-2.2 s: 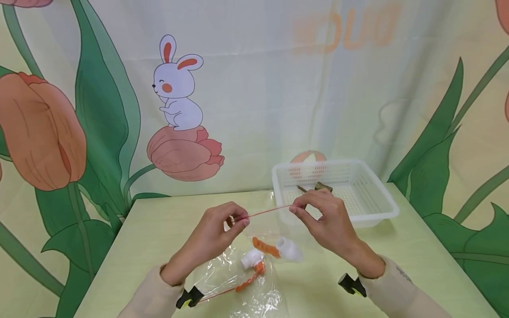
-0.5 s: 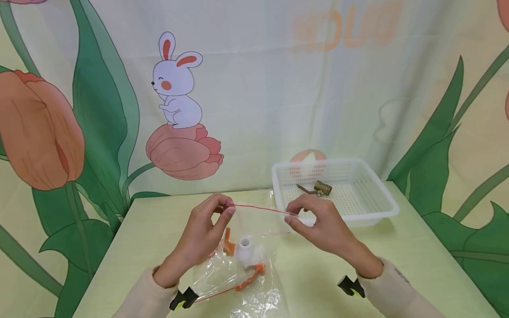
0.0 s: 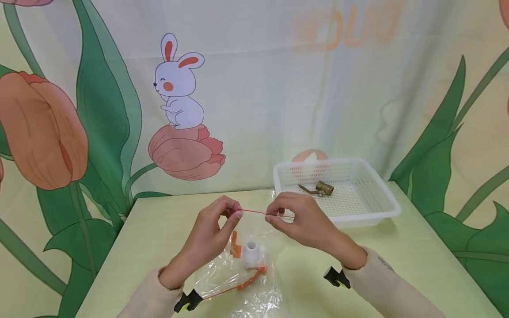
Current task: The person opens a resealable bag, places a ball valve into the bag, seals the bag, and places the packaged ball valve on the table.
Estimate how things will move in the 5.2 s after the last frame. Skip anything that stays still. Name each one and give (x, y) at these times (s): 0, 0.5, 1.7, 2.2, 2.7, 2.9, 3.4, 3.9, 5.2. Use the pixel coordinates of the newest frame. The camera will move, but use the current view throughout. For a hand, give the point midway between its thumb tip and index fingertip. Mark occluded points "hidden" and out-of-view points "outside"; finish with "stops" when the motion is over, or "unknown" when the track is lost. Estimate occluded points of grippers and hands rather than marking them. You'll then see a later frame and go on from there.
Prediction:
clear zip bag with white and orange ball valve: (254, 241) (259, 244) (254, 244) (253, 242) (252, 243) (253, 243) (252, 243) (256, 243) (293, 237)
left hand: (238, 208) (241, 209) (236, 209) (233, 208) (232, 209) (233, 209) (232, 209) (236, 208) (276, 206)
right hand: (261, 212) (261, 213) (268, 215) (273, 215) (278, 217) (279, 217) (276, 218) (285, 215) (320, 225)

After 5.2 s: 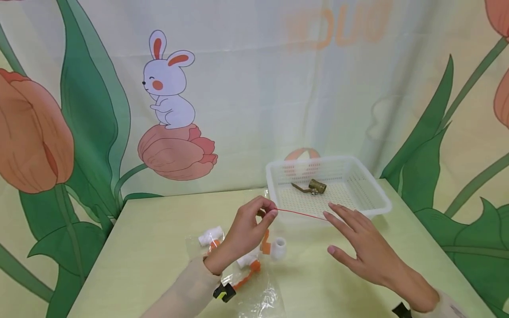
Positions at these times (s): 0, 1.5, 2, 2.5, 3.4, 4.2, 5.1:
clear zip bag with white and orange ball valve: (286, 237) (306, 234) (307, 244) (315, 263) (310, 279) stops
left hand: (269, 206) (287, 211) (289, 239) (290, 258) (292, 296) (267, 257) (248, 224)
right hand: (313, 223) (340, 221) (345, 219) (343, 220) (337, 222) (321, 221) (288, 222)

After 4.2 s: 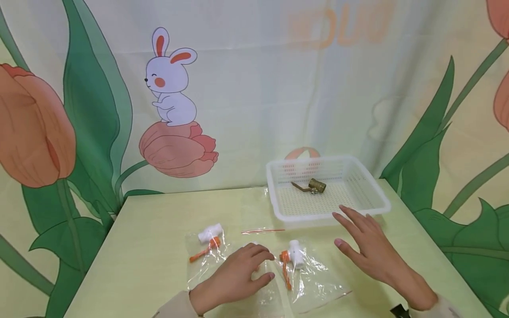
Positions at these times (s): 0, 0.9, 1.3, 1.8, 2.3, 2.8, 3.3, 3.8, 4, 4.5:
clear zip bag with red seal line: (259, 210) (259, 210) (259, 210) (259, 210) (259, 210) (261, 207) (260, 208) (254, 208) (250, 208) (243, 202)
left hand: (267, 255) (248, 222) (248, 208) (254, 207) (257, 218) (256, 224) (250, 219) (237, 209) (231, 204) (229, 197)
right hand: (320, 220) (287, 220) unknown

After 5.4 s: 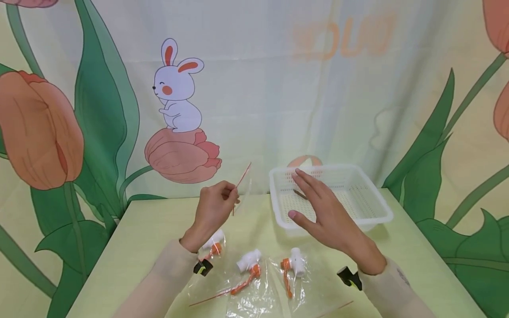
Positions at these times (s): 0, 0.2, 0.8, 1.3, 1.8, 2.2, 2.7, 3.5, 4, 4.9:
clear zip bag with red seal line: (241, 189) (243, 184) (252, 182) (263, 185) (266, 187) (267, 189) (266, 194) (259, 206) (255, 211) (252, 222)
left hand: (234, 188) (236, 186) (250, 183) (258, 187) (259, 189) (254, 190) (247, 192) (244, 204) (242, 206) (238, 214)
right hand: (282, 191) (281, 183) (268, 176) (261, 184) (265, 188) (271, 189) (278, 187) (272, 202) (269, 203) (290, 173)

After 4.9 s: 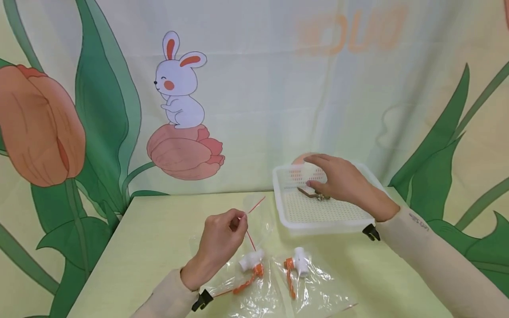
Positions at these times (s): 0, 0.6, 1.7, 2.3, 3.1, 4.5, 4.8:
clear zip bag with red seal line: (256, 223) (258, 229) (257, 235) stops
brass ball valve with lever handle: (320, 193) (320, 193) (316, 192) (313, 194) (308, 197) (315, 198) (314, 198)
left hand: (241, 213) (244, 219) (243, 225) stops
right hand: (295, 171) (296, 169) (290, 186) (295, 192) (290, 197) (309, 184) (305, 184)

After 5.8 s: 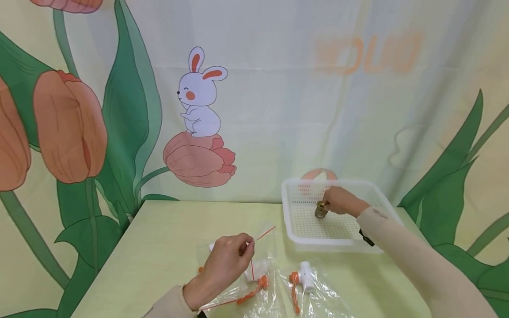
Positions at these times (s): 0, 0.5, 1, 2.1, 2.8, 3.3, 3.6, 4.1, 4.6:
clear zip bag with red seal line: (262, 246) (262, 244) (263, 235) (267, 222) (270, 215) (273, 217) (275, 218) (275, 220) (277, 224)
brass ball valve with lever handle: (322, 209) (326, 197) (330, 193) (307, 190) (289, 208) (289, 211) (288, 215) (279, 213) (275, 214)
left hand: (248, 235) (248, 233) (249, 226) (254, 211) (259, 205) (265, 208) (268, 210) (273, 216) (277, 222)
right hand: (312, 203) (322, 196) (327, 197) (319, 205) (305, 224) (302, 224) (296, 225) (286, 223) (278, 221)

